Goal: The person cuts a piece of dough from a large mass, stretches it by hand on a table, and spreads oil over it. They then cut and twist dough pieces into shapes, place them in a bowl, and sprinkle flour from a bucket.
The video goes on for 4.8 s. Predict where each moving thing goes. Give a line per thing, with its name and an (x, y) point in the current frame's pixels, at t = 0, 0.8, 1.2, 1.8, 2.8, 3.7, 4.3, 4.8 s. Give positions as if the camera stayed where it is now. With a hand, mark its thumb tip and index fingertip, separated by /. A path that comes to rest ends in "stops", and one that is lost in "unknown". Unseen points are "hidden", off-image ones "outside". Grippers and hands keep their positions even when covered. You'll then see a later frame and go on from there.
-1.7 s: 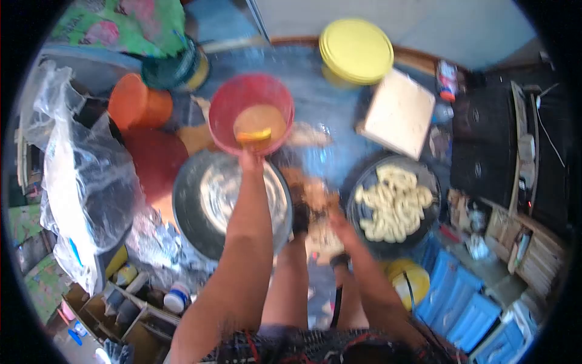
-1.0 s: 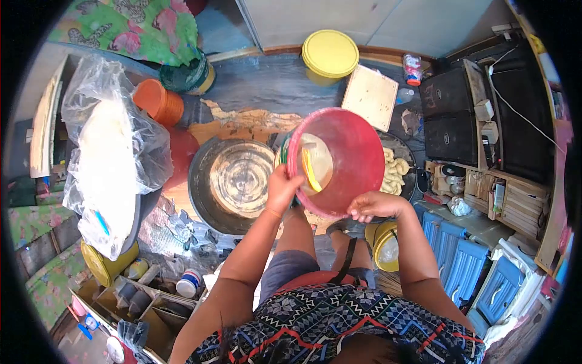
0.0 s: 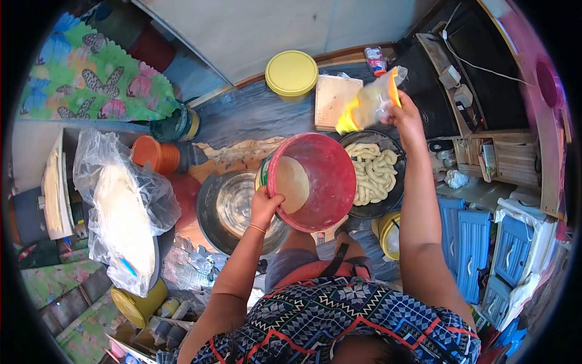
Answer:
red plastic bucket: (309, 182) (359, 192) (355, 192) (360, 188) (366, 203) (384, 203) (377, 212) (372, 209)
yellow and clear plastic packet: (371, 102) (297, 114) stops
left hand: (281, 197)/(278, 192) (359, 228)/(351, 211) (371, 232)/(362, 214) (349, 197)/(337, 196) (355, 212)/(346, 213) (364, 209)/(360, 211) (355, 210)/(350, 212) (346, 214)/(339, 223)
right hand: (386, 109)/(387, 94) (305, 199)/(303, 196) (338, 200)/(328, 194) (405, 181)/(397, 178) (400, 186)/(403, 182) (391, 194)/(383, 195) (423, 182)/(422, 178) (425, 194)/(425, 191)

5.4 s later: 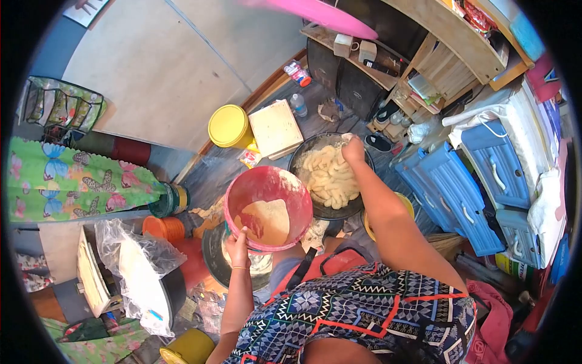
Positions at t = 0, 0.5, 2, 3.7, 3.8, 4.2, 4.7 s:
red plastic bucket: (268, 208) (303, 207) (272, 217) (225, 195) stops
left hand: (244, 227)/(244, 236) (285, 231)/(280, 232) (248, 239)/(248, 240) (251, 191)/(253, 191) (264, 179)/(271, 179) (316, 185)/(320, 167) (323, 143)/(343, 152)
right hand: (339, 143)/(343, 140) (298, 240)/(294, 228) (369, 162)/(370, 155) (319, 163)/(320, 167) (314, 167)/(315, 171) (331, 171)/(327, 161) (331, 214)/(345, 202)

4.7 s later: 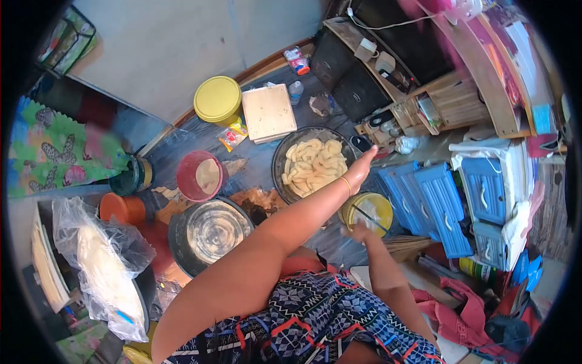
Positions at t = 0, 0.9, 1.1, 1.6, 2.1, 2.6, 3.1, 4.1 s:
white cord with inline switch: (350, 12) (350, 12) (350, 12) (352, 12) (337, 5) (347, 12) (347, 12) hidden
left hand: (374, 146)/(378, 156) (264, 68)/(270, 68) (269, 60)/(271, 61) (312, 45)/(315, 47) (297, 33)/(302, 38) (302, 96)/(299, 87) (342, 135)/(357, 150) (128, 335)/(129, 317)
right hand: (346, 212)/(355, 201) (321, 83)/(323, 71) (333, 26)/(339, 19) (348, 13)/(350, 15) (337, 5)/outside (311, 159)/(312, 153) (346, 177)/(366, 152) (208, 276)/(197, 256)

